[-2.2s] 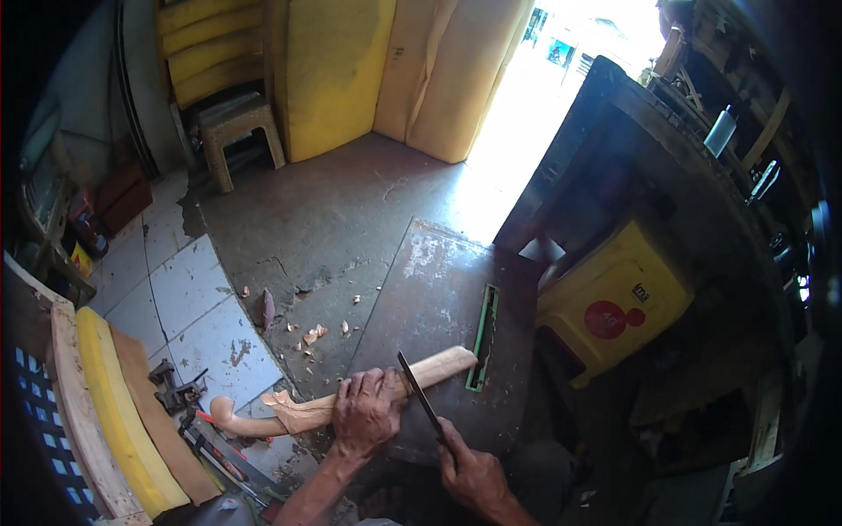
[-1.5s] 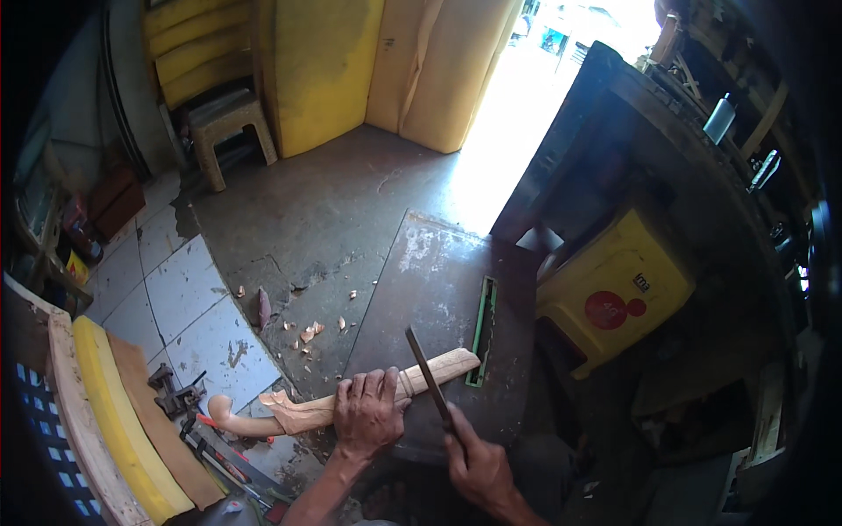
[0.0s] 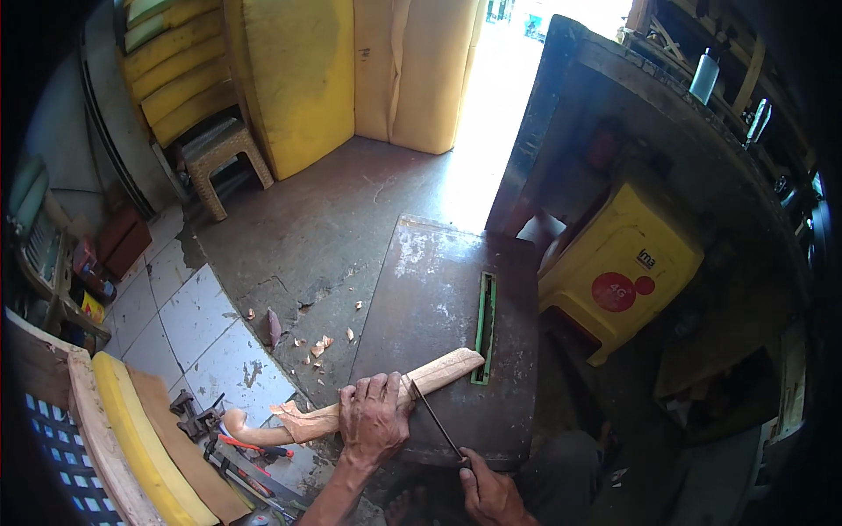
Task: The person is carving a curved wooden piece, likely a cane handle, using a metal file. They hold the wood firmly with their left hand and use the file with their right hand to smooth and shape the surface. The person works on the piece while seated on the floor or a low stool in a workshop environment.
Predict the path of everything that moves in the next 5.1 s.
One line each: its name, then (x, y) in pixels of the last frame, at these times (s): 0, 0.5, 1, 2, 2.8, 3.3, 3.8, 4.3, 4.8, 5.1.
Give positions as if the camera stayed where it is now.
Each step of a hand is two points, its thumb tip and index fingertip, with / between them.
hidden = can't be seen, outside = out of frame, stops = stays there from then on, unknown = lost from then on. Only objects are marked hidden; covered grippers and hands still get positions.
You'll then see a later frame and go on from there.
long metal file: (439, 426) (415, 381) (442, 423) (442, 428) (432, 414) (437, 419) (416, 371) (442, 422) (428, 399) (409, 351)
left hand: (407, 406)/(396, 376) (408, 413)/(397, 385) (408, 408)/(395, 379) (400, 405)/(391, 374) (399, 400)/(393, 375) (401, 409)/(393, 381) (413, 397)/(397, 395) (408, 398)/(396, 399) (401, 393)/(392, 396) (401, 380)/(390, 383)
right hand: (465, 474)/(466, 450) (433, 430)/(444, 423) (467, 468)/(470, 460) (464, 475)/(467, 468) (457, 462)/(461, 453) (452, 463)/(459, 457) (435, 430)/(443, 425) (466, 472)/(471, 462) (450, 439)/(462, 440) (433, 402)/(442, 403)

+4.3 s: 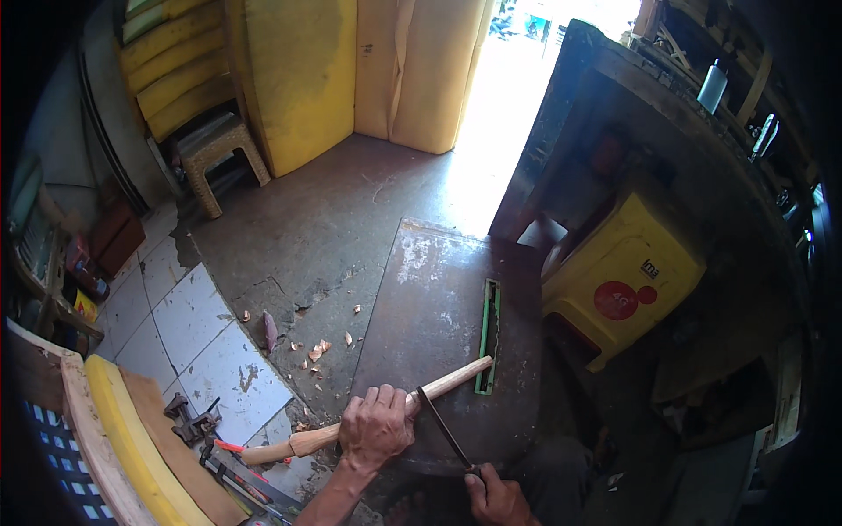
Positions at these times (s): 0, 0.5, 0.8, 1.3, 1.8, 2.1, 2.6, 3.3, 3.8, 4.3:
carved wooden piece with curved handle: (368, 419) (368, 416) (361, 413) (364, 406) (365, 409) (363, 408) (366, 412) (361, 440) (376, 457) (352, 424)
long metal file: (446, 431) (433, 409) (414, 360) (444, 425) (406, 366) (436, 419) (437, 431) (429, 459) (652, 405) (519, 391)
left hand: (412, 407)/(399, 407) (404, 402)/(395, 404) (404, 389)/(392, 392) (407, 383)/(393, 388) (404, 387)/(394, 389) (407, 395)/(395, 380) (408, 400)/(393, 384) (395, 445)/(387, 413) (402, 471)/(395, 428) (376, 434)/(364, 400)
right hand: (470, 481)/(475, 471) (455, 450)/(466, 450) (438, 411)/(446, 412) (468, 472)/(470, 466) (431, 415)/(440, 418) (457, 467)/(463, 461) (453, 482)/(463, 477) (460, 507)/(458, 500) (603, 489)/(584, 475) (509, 441)/(523, 436)

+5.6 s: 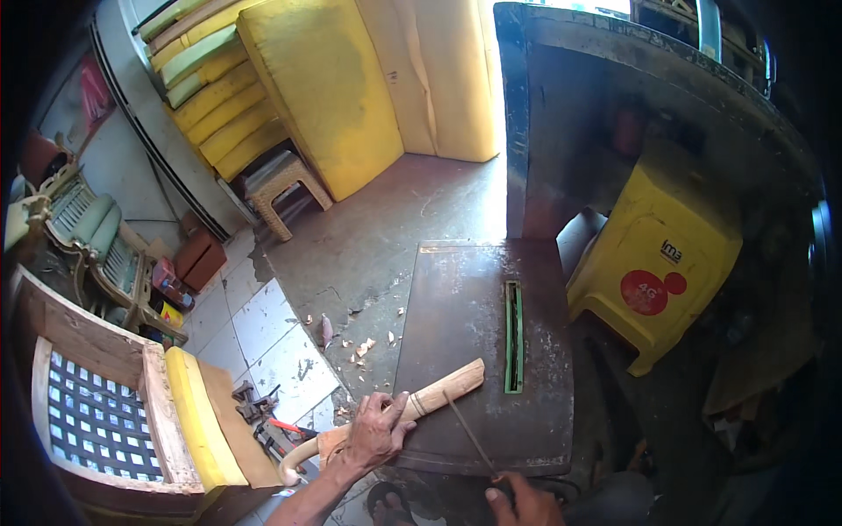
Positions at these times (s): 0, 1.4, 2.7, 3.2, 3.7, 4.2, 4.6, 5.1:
carved wooden piece with curved handle: (384, 417) (389, 466) (373, 464) (357, 471) (365, 461) (355, 445) (362, 442) (368, 447)
long metal file: (471, 435) (477, 472) (466, 450) (423, 478) (425, 471) (410, 452) (407, 442) (412, 445)
left hand: (410, 425)/(404, 394) (428, 458)/(413, 456) (404, 445)/(386, 454) (380, 455)/(367, 464) (395, 442)/(378, 447) (377, 428)/(369, 432) (379, 426)/(373, 428) (393, 430)/(383, 434)
right hand: (492, 490)/(499, 475) outside/(491, 508) (481, 496)/(481, 478) (448, 519)/(448, 505) (450, 515)/(453, 500) (434, 493)/(449, 487) (424, 487)/(442, 483) (431, 490)/(446, 486)

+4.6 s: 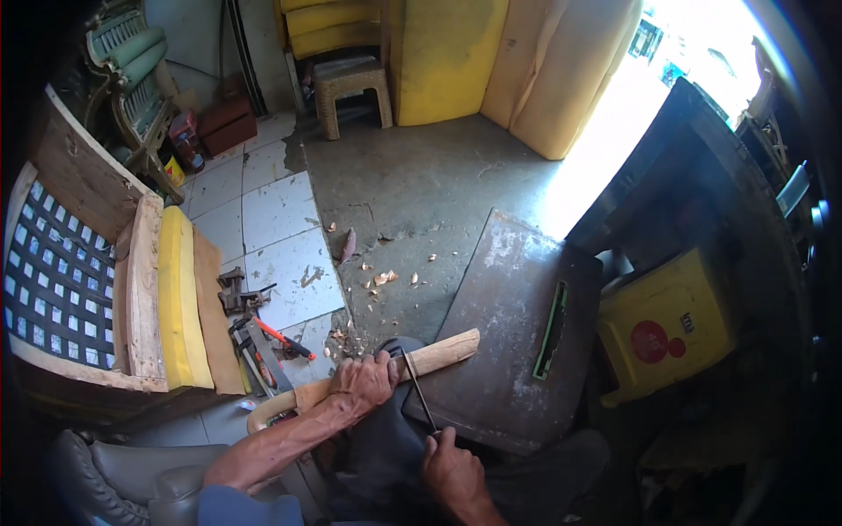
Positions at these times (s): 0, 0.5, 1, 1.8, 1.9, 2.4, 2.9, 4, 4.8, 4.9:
long metal file: (420, 392) (425, 397) (413, 355) (418, 357) (416, 379) (416, 382) (416, 370) (432, 391) (413, 357) (424, 399)
left hand: (390, 367)/(380, 367) (401, 375)/(388, 376) (405, 384)/(392, 385) (402, 374)/(388, 375) (400, 374)/(385, 375) (397, 360)/(382, 363) (401, 375)/(386, 377) (400, 363)/(383, 374) (402, 375)/(386, 376) (397, 371)/(386, 373)
right hand: (425, 443)/(441, 443) (432, 447)/(443, 446) (421, 409)/(435, 411) (423, 419)/(437, 420) (423, 428)/(437, 431) (427, 434)/(441, 435) (420, 420)/(431, 422) (433, 447)/(446, 447) (416, 403)/(431, 405) (431, 447)/(443, 448)

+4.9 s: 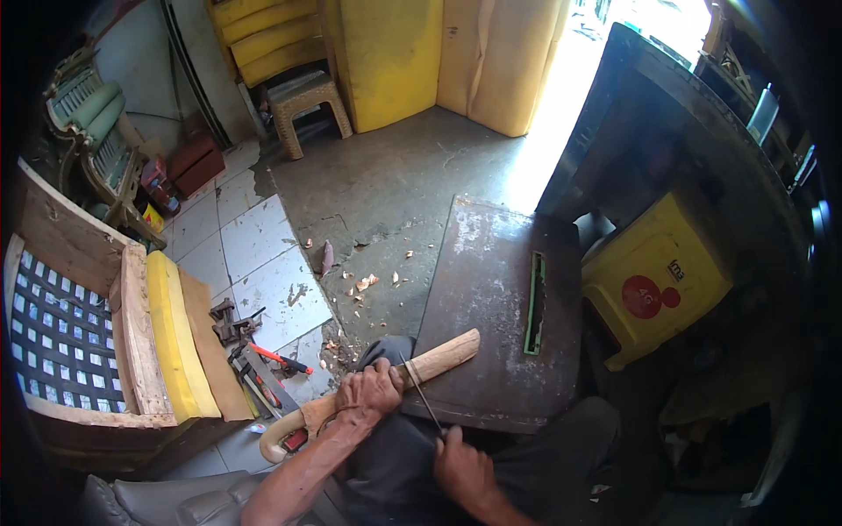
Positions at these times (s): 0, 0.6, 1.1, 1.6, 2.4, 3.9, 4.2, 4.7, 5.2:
carved wooden piece with curved handle: (371, 388) (373, 386) (376, 388) (370, 376) (362, 374) (389, 386) (385, 386) (382, 387) (385, 376)
long metal file: (421, 393) (400, 341) (399, 350) (415, 370) (436, 407) (456, 410) (457, 412) (458, 408) (450, 387)
left hand: (392, 370)/(382, 374) (399, 369)/(383, 372) (397, 371)/(383, 376) (393, 361)/(380, 368) (386, 353)/(372, 365) (429, 391)/(416, 369) (422, 385)/(412, 367) stops
right hand: (435, 440)/(448, 439) (413, 385)/(428, 387) (415, 403)/(429, 404) (431, 431)/(445, 430) (456, 462)/(465, 459) (466, 467)/(476, 440) (472, 467)/(479, 440) (473, 467)/(479, 438) (462, 451)/(469, 421)

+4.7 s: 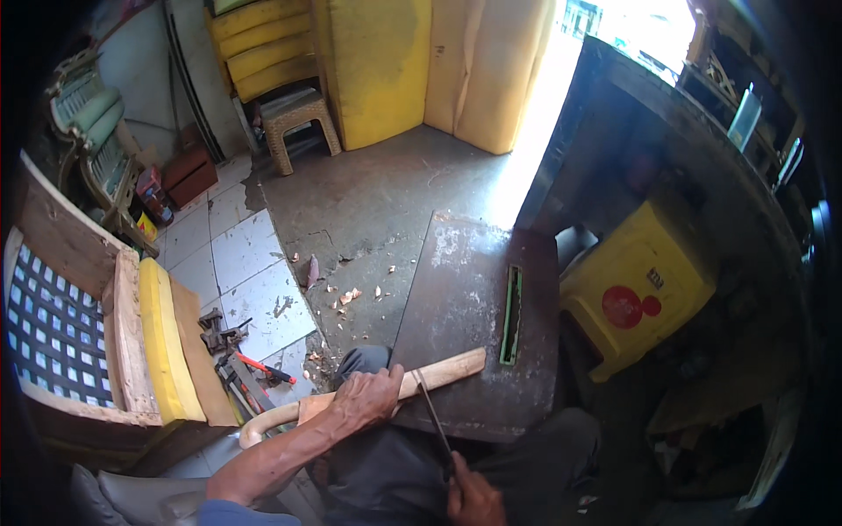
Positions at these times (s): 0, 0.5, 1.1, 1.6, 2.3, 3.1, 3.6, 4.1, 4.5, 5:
carved wooden piece with curved handle: (364, 394) (367, 385) (367, 380) (370, 377) (373, 388) (374, 386) (370, 377) (373, 383) (375, 390) (374, 381)
long metal file: (435, 416) (429, 395) (430, 394) (427, 381) (438, 408) (438, 406) (432, 390) (423, 356) (435, 401) (425, 362)
right hand: (451, 474)/(456, 445) (440, 459)/(447, 429) (444, 460)/(449, 427) (440, 449)/(447, 416) (445, 455)/(450, 424) (445, 453)/(453, 420) (444, 454)/(450, 423) (432, 420)/(440, 390) (440, 443)/(446, 414) (435, 418)/(441, 388)

